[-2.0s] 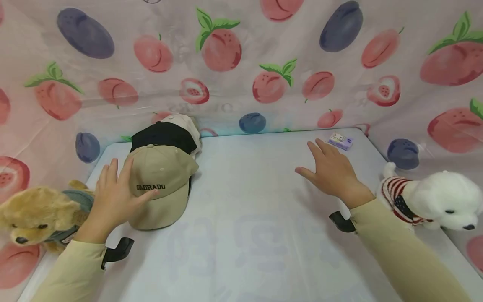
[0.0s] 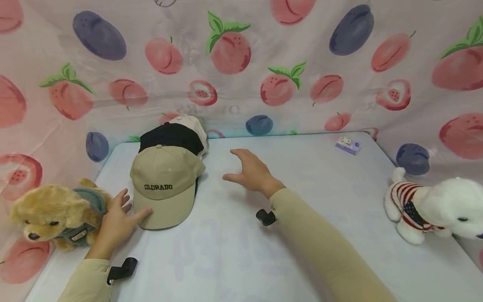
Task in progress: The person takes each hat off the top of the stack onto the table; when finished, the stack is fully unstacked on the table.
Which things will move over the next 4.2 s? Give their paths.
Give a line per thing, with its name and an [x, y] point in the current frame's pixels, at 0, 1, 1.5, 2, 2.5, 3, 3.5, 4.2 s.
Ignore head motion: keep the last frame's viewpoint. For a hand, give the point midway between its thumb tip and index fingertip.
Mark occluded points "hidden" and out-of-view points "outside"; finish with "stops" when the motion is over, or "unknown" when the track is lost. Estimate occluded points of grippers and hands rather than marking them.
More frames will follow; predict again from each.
tan COLORADO baseball cap: [166, 185] [166, 185] [165, 187] [163, 189] [164, 192] [178, 188] [198, 188] [227, 189]
left hand: [141, 197] [147, 200] [146, 199] [146, 200] [146, 201] [159, 198] [176, 196] [204, 195]
right hand: [229, 163] [189, 164] [183, 164] [181, 171] [186, 168] [205, 159] [225, 157] [256, 161]

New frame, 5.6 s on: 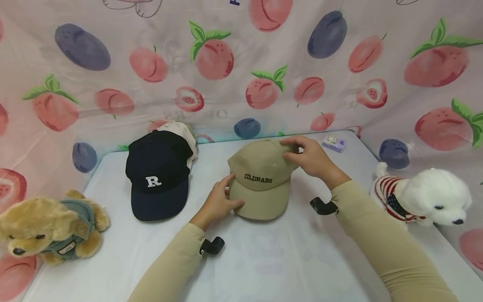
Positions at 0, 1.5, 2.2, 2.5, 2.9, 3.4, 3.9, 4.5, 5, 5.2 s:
tan COLORADO baseball cap: [261, 179] [296, 154] [298, 151] [298, 150] [299, 150] [298, 149] [299, 148] stops
left hand: [241, 187] [278, 167] [282, 163] [283, 163] [287, 163] [288, 163] [288, 163] [291, 163] [281, 156] [272, 156]
right hand: [284, 149] [314, 124] [316, 122] [315, 121] [310, 122] [309, 119] [311, 121] [319, 126] [318, 130] [313, 134]

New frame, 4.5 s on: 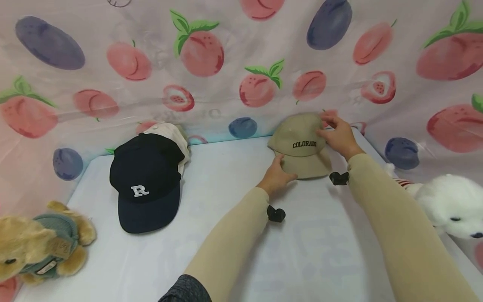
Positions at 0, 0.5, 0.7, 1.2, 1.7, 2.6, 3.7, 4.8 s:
left hand: [290, 164] [279, 158] [269, 158] [238, 170] [210, 179] [152, 197] [122, 200] [126, 201]
right hand: [320, 124] [319, 129] [314, 134] [291, 154] [269, 161] [230, 173] [181, 186] [164, 171]

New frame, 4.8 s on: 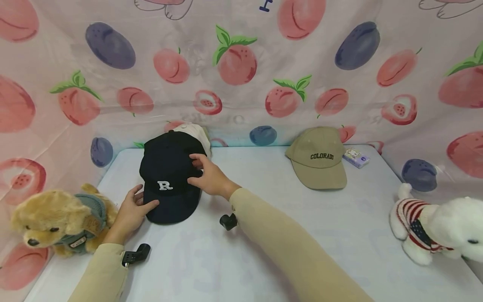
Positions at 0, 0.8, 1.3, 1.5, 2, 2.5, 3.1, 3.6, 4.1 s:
navy baseball cap with white R: [171, 183] [170, 187] [174, 189] [178, 187] [193, 184] [208, 181] [234, 177] [254, 172] [267, 168]
left hand: [152, 192] [152, 193] [156, 193] [159, 192] [173, 191] [185, 189] [211, 186] [232, 181] [246, 178]
right hand: [191, 167] [189, 167] [194, 163] [198, 161] [215, 156] [232, 152] [259, 148] [279, 144] [291, 141]

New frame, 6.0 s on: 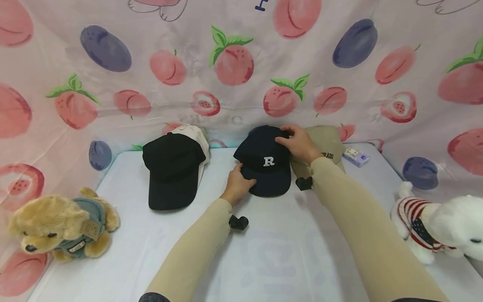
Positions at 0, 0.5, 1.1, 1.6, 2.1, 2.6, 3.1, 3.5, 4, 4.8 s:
left hand: [249, 171] [248, 170] [249, 168] [243, 168] [228, 171] [201, 178] [179, 181] [160, 182] stops
right hand: [279, 133] [280, 133] [292, 141] [297, 151] [295, 160] [279, 167] [261, 173] [244, 171] [234, 169] [222, 170]

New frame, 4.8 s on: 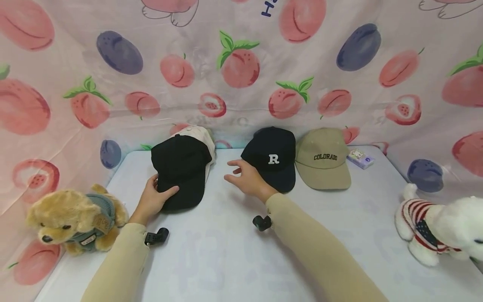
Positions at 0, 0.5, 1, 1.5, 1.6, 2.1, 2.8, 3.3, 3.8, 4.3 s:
plain black baseball cap: [181, 171] [182, 173] [181, 175] [181, 177] [181, 178] [186, 179] [220, 173] [246, 177] [274, 181] [300, 191]
left hand: [169, 180] [169, 183] [168, 185] [169, 187] [169, 187] [171, 187] [202, 185] [228, 188] [256, 193] [281, 199]
right hand: [227, 170] [219, 169] [210, 171] [201, 169] [201, 170] [205, 170] [242, 162] [269, 165] [298, 170] [325, 180]

